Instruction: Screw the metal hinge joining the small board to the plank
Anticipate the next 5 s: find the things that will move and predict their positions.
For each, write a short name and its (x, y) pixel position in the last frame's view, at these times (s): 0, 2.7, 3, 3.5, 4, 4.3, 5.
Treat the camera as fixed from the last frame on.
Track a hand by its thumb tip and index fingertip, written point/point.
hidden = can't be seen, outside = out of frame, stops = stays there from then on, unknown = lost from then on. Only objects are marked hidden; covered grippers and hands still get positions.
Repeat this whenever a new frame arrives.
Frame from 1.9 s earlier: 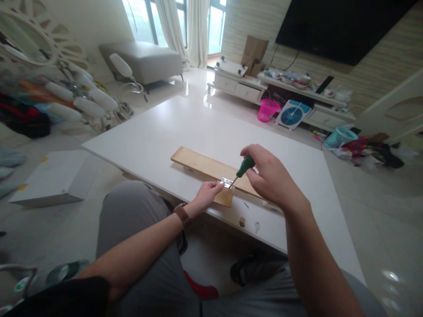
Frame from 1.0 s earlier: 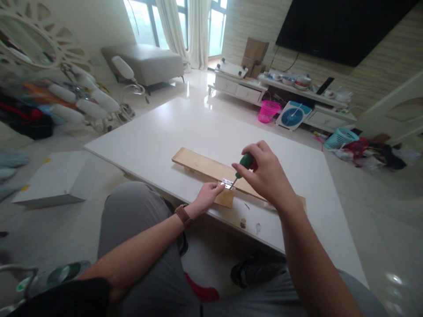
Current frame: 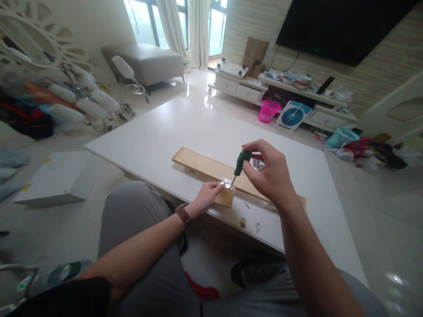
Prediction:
green-handled screwdriver: (240, 166) (218, 164) (251, 153) (245, 163) stops
right hand: (245, 160)/(242, 154) (218, 171)/(212, 164) (247, 157)/(250, 153) (242, 167)/(245, 164) (241, 166)/(245, 164) (241, 167)/(245, 164) (237, 171)/(244, 164)

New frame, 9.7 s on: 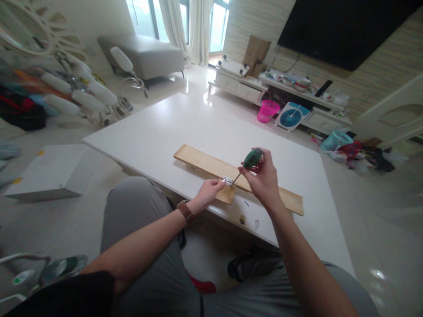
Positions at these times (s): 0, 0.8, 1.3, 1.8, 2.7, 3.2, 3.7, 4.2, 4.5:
right hand: (240, 168)/(251, 152) (239, 167)/(251, 152) (239, 167)/(252, 153) (239, 166)/(249, 154) (242, 169)/(254, 160) (241, 171)/(248, 161) (239, 170)/(249, 160) (238, 168)/(252, 162) (245, 164)/(253, 162)

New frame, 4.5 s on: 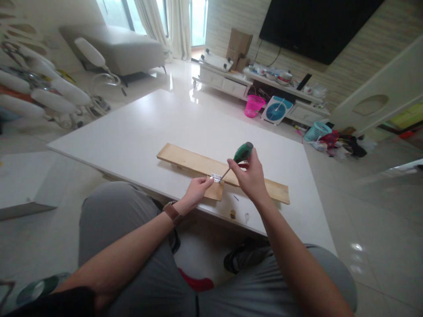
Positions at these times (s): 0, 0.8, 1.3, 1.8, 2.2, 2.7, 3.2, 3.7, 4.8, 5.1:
right hand: (229, 159)/(237, 157) (237, 155)/(238, 143) (238, 155)/(234, 146) (235, 154)/(234, 149) (238, 156)/(238, 145) (237, 155)/(239, 144) (231, 154)/(240, 148) (238, 155)/(239, 143) (232, 154)/(239, 147) (236, 156)/(239, 145)

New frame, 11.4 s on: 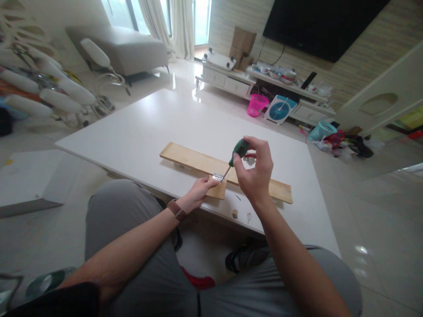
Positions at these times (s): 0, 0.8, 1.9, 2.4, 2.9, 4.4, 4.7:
green-handled screwdriver: (237, 154) (238, 155) (230, 174) (228, 179) (227, 180) (252, 199) (250, 199)
right hand: (239, 156)/(241, 140) (240, 157)/(242, 139) (222, 176)/(223, 178) (220, 180)/(220, 179) (218, 179)/(217, 177) (244, 195)/(239, 196) (239, 193)/(238, 195)

